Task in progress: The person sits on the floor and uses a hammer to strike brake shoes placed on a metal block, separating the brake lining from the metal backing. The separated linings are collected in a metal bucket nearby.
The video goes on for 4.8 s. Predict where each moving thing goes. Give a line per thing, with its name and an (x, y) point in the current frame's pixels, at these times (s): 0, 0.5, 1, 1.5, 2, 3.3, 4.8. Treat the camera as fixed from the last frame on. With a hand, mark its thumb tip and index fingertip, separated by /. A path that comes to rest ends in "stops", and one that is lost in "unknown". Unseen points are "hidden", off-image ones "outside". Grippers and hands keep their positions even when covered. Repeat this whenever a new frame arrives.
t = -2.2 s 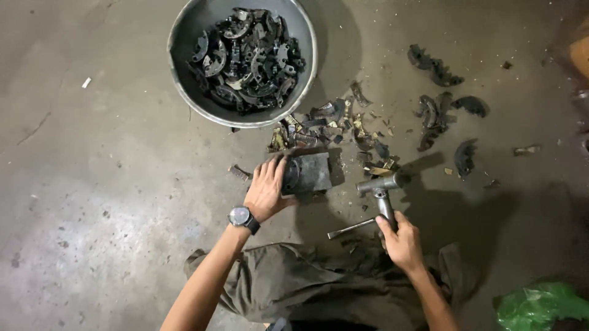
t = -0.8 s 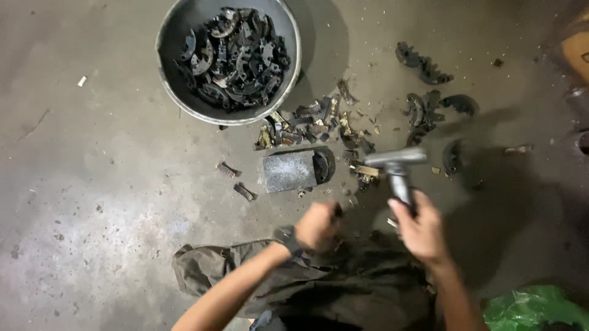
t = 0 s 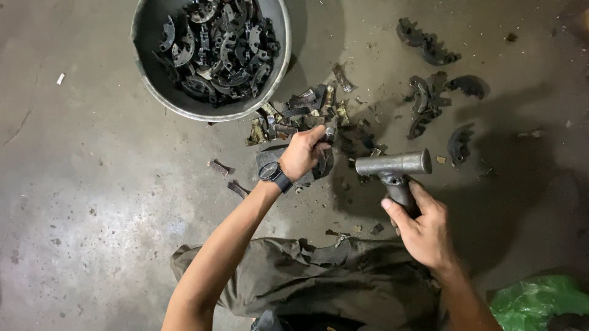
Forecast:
metal T-shaped hammer: (396, 178) (385, 169) (357, 144) (365, 142) (353, 142) (399, 170) (419, 193)
thin steel chisel: (328, 136) (328, 139) hidden hidden hidden (339, 190) (337, 204)
dark curved brake shoe: (325, 163) (325, 163) (325, 163) (325, 163) (325, 163) (325, 163) (304, 127)
left hand: (325, 146)/(318, 139) (326, 147)/(324, 141) (325, 149)/(332, 138) (327, 149)/(332, 136) (327, 150)/(329, 141) (334, 197)/(324, 183) (300, 138)/(297, 113)
right hand: (385, 202)/(391, 200) (379, 194)/(385, 175) (357, 166)/(364, 135) (360, 164)/(367, 134) (360, 166)/(363, 132) (394, 190)/(403, 167) (409, 212)/(423, 194)

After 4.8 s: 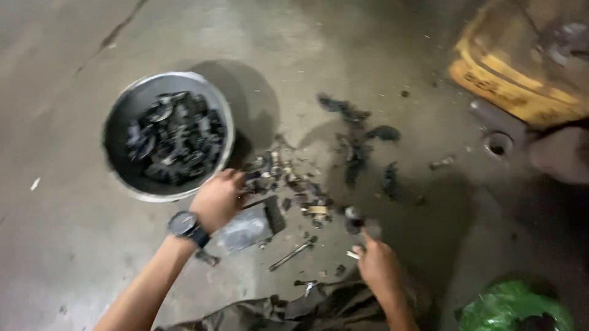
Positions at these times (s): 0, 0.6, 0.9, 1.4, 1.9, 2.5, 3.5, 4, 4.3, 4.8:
metal T-shaped hammer: (360, 229) (354, 226) (361, 233) (295, 212) (264, 215) (260, 207) (261, 198) (257, 193) (272, 215) (276, 213)
dark curved brake shoe: (345, 147) (340, 155) (256, 186) (256, 216) (252, 225) (256, 221) (258, 219) (256, 219) (251, 223) (250, 221)
left hand: (244, 195)/(240, 175) (330, 154)/(329, 149) (259, 199)/(253, 188) (252, 226)/(244, 214) (252, 227)/(245, 224) (257, 230)/(249, 226) (253, 227)/(244, 226) (253, 227)/(243, 228) (252, 230)/(242, 226) (248, 229)/(238, 227)
right hand: (356, 248)/(364, 229) (364, 251)/(365, 233) (359, 247)/(364, 234) (301, 247)/(309, 242) (270, 236)/(279, 231) (272, 233)/(282, 229) (264, 229)/(276, 228) (258, 227)/(271, 226) (279, 242)/(290, 236) (281, 240)/(289, 244)

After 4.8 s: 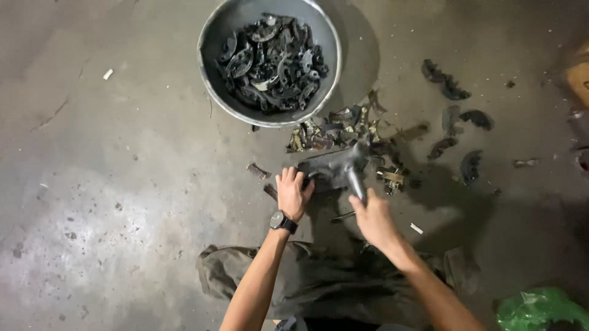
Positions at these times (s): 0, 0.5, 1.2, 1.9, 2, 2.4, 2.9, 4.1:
metal T-shaped hammer: (352, 171) (364, 178) (339, 183) (359, 166) (373, 167) (383, 184) (384, 192) (374, 180)
dark curved brake shoe: (318, 172) (314, 184) (313, 182) (317, 172) (319, 173) (302, 173) (241, 91) hidden
left hand: (312, 179)/(304, 175) (314, 195)/(312, 184) (318, 190)/(312, 183) (312, 187)/(306, 180) (309, 189)/(310, 183) (293, 187)/(296, 181) (247, 113)/(243, 87) (265, 151)/(266, 141)
right hand: (353, 198)/(358, 203) (362, 209)/(368, 217) (342, 204)/(353, 200) (358, 196)/(363, 190) (368, 200)/(370, 199) (379, 215)/(382, 225) (383, 221)/(387, 221) (389, 209)/(401, 201)

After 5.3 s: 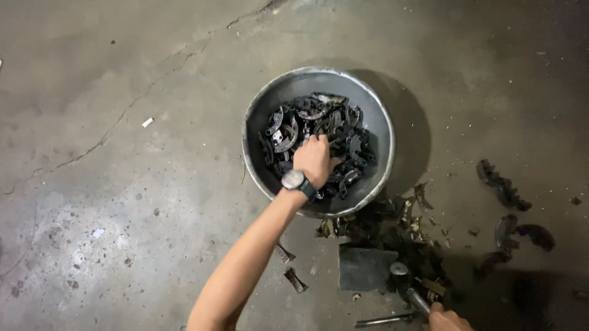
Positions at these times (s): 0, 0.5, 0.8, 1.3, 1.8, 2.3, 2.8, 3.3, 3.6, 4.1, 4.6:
metal T-shaped hammer: (407, 288) (407, 290) (407, 292) (406, 295) (403, 289) (396, 278) (419, 283) (433, 295) (390, 280) (395, 280) (400, 280)
dark curved brake shoe: hidden (323, 83) (319, 88) (358, 225) (354, 270) (348, 263) (351, 272) (350, 270) (347, 267) stops
left hand: (335, 159)/(322, 148) (311, 99)/(317, 87) (313, 95)/(315, 85) (359, 240)/(362, 214) (342, 283)/(337, 265) (342, 276)/(335, 268) (342, 277)/(332, 275) (340, 275)/(330, 274) (339, 277)/(331, 270) stops

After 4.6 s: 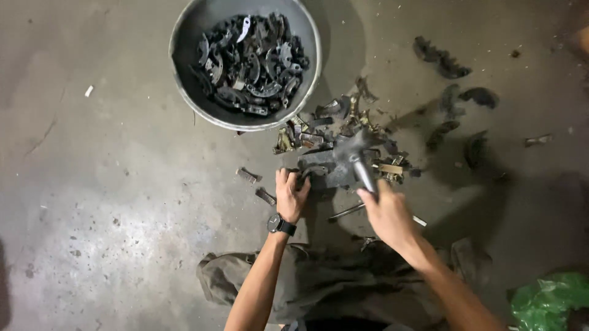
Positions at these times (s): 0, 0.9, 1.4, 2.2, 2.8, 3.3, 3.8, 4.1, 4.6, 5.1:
metal T-shaped hammer: (358, 161) (365, 174) (354, 169) (374, 179) (419, 189) (403, 202) (411, 190) (418, 187) (414, 192) (388, 210)
dark curved brake shoe: (313, 171) (312, 178) (312, 175) (299, 174) hidden hidden hidden hidden hidden hidden
curved brake shoe with pale edge: (449, 99) (449, 99) (449, 99) (449, 99) (449, 99) (427, 90) (394, 118) (316, 152) hidden hidden
left hand: (308, 180)/(299, 176) (306, 199)/(312, 183) (311, 190)/(304, 181) (293, 195)/(293, 189) (357, 105)/(354, 64) (414, 111)/(406, 112) (366, 134)/(369, 136) (298, 163)/(301, 157) (237, 40)/(228, 6) (409, 47)/(422, 26)
right hand: (361, 193)/(368, 198) (367, 206)/(375, 212) (356, 201)/(364, 204) (374, 211)/(381, 218) (411, 218)/(415, 218) (399, 225)/(410, 229) (400, 216)/(419, 215) (407, 214)/(422, 215) (404, 217)/(420, 217) (384, 239)/(402, 231)

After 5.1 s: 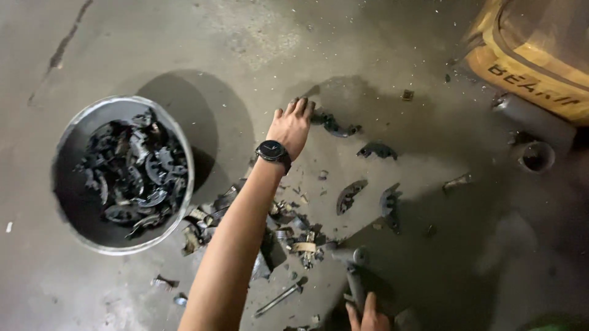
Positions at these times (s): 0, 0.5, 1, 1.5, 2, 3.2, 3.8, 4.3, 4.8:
metal T-shaped hammer: (352, 270) (341, 252) (337, 261) (268, 261) (265, 264) (256, 294) (252, 266) (254, 256) (254, 246)
dark curved brake shoe: (315, 116) (234, 195) (214, 247) (230, 259) (227, 257) (222, 254) (227, 258) stops
left hand: (302, 123)/(308, 101) (239, 202)/(230, 198) (219, 250)/(219, 237) (246, 277)/(237, 262) (242, 273)/(233, 257) (239, 271)/(230, 257) (241, 272)/(234, 259) stops
right hand: (350, 308)/(372, 292) (336, 286)/(357, 274) (333, 305)/(349, 304) (270, 294)/(284, 292) (266, 288)/(282, 282) (238, 317)/(249, 301) (262, 291)/(273, 288) (258, 276)/(272, 267) (261, 274)/(271, 272)

